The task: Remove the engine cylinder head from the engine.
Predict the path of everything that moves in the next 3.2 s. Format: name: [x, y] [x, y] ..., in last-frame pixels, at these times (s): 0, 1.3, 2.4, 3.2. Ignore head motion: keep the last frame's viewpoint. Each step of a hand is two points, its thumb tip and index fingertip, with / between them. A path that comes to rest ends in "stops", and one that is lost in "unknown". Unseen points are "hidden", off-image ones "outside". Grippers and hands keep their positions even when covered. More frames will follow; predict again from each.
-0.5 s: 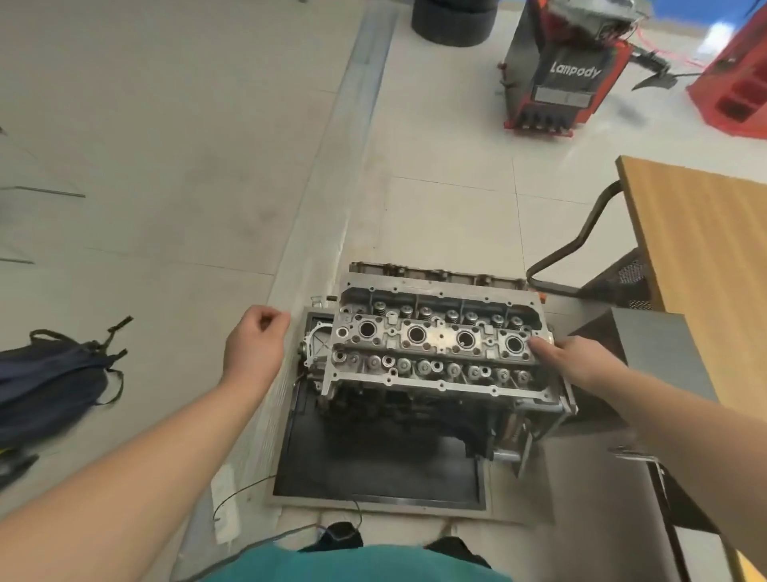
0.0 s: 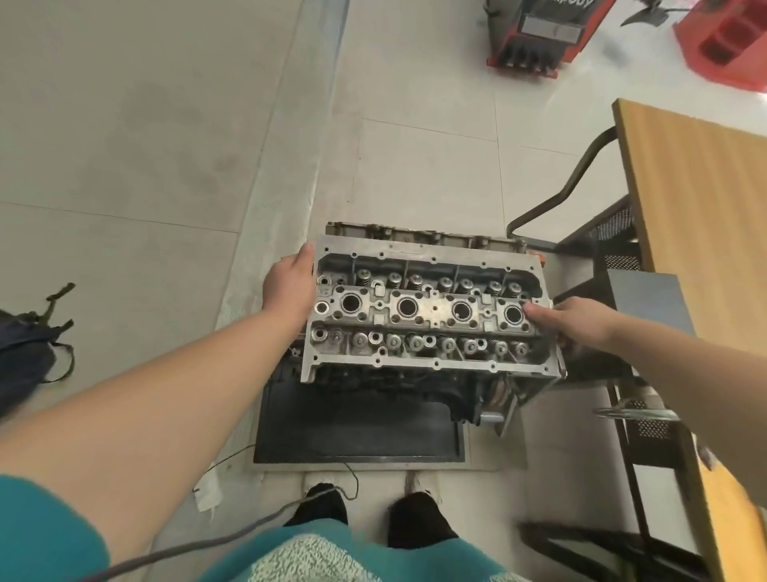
silver engine cylinder head: [431, 308] [431, 407] [395, 482] [397, 427]
left hand: [304, 244]/[314, 280] [263, 352]/[265, 354] [310, 450]/[316, 457] [331, 400]/[338, 406]
right hand: [521, 304]/[542, 341] [561, 411]/[586, 445] [452, 496]/[477, 508] [441, 433]/[457, 442]

